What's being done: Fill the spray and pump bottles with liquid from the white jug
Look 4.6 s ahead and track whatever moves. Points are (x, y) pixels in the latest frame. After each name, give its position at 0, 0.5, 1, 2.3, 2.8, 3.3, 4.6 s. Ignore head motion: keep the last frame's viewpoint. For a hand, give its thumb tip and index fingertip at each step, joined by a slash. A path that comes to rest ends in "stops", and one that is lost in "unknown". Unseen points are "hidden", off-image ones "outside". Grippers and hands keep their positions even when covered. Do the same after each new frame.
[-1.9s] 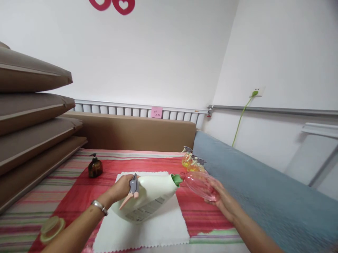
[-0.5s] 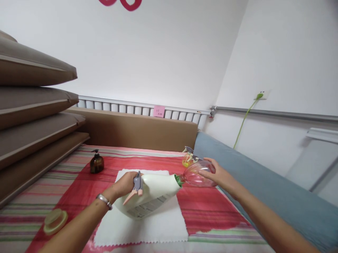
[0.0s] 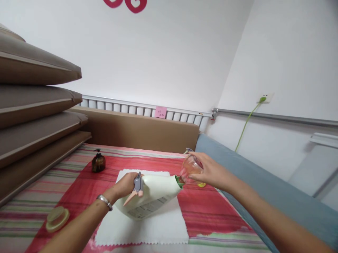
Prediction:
white detergent jug: (151, 196) (148, 195) (146, 194) (150, 174) (149, 174) stops
clear pink spray bottle: (191, 168) (185, 168) (185, 167) hidden hidden (160, 230) (137, 228)
gray and pink spray head: (137, 188) (136, 188) (132, 188) (133, 178) (127, 177) (96, 177) (88, 209)
left hand: (136, 184)/(142, 186) (134, 186)/(141, 186) (132, 186)/(137, 187) (141, 176)/(138, 172) (136, 174)/(134, 169) (109, 168)/(115, 163) (112, 192)/(120, 188)
right hand: (191, 174)/(188, 154) (184, 177)/(179, 153) (185, 172)/(181, 150) unknown

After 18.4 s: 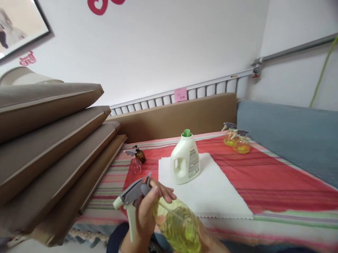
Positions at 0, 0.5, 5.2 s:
white detergent jug: (185, 160) (185, 160) (179, 177)
ribbed yellow spray bottle: (178, 225) (179, 227) (264, 180)
gray and pale green spray head: (133, 195) (133, 196) (156, 171)
left hand: (158, 186)/(163, 197) (157, 186)/(162, 198) (168, 171)/(165, 162)
right hand: (195, 228)/(180, 205) (195, 219)/(174, 214) (284, 176)/(263, 173)

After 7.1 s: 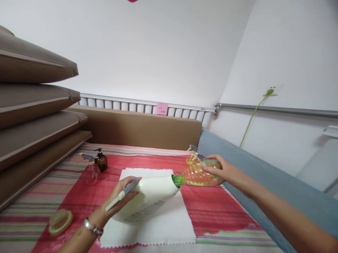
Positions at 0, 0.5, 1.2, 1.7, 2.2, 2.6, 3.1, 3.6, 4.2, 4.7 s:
white detergent jug: (147, 197) (145, 196) (145, 196) (145, 197) (141, 181) (156, 166) stops
ribbed yellow spray bottle: (202, 174) (192, 168) (191, 167) (196, 171) (206, 186) (201, 183) (175, 191) (169, 197) (162, 205) (161, 205)
gray and pale green spray head: (126, 191) (124, 191) (123, 192) (123, 193) (109, 179) (131, 167) (131, 170) (112, 168) (116, 173) (144, 183)
left hand: (135, 192)/(140, 181) (134, 192)/(139, 181) (133, 194)/(138, 182) (134, 193)/(139, 183) (127, 174)/(126, 167) (143, 162)/(140, 159) (143, 166)/(139, 163) (125, 157)/(125, 155) (128, 160)/(130, 156) (151, 173)/(153, 171)
right hand: (203, 164)/(206, 159) (192, 174)/(190, 157) (191, 171)/(188, 156) (198, 171)/(196, 156) (217, 185)/(208, 180) (211, 182)/(203, 177) (184, 188)/(177, 185) unknown

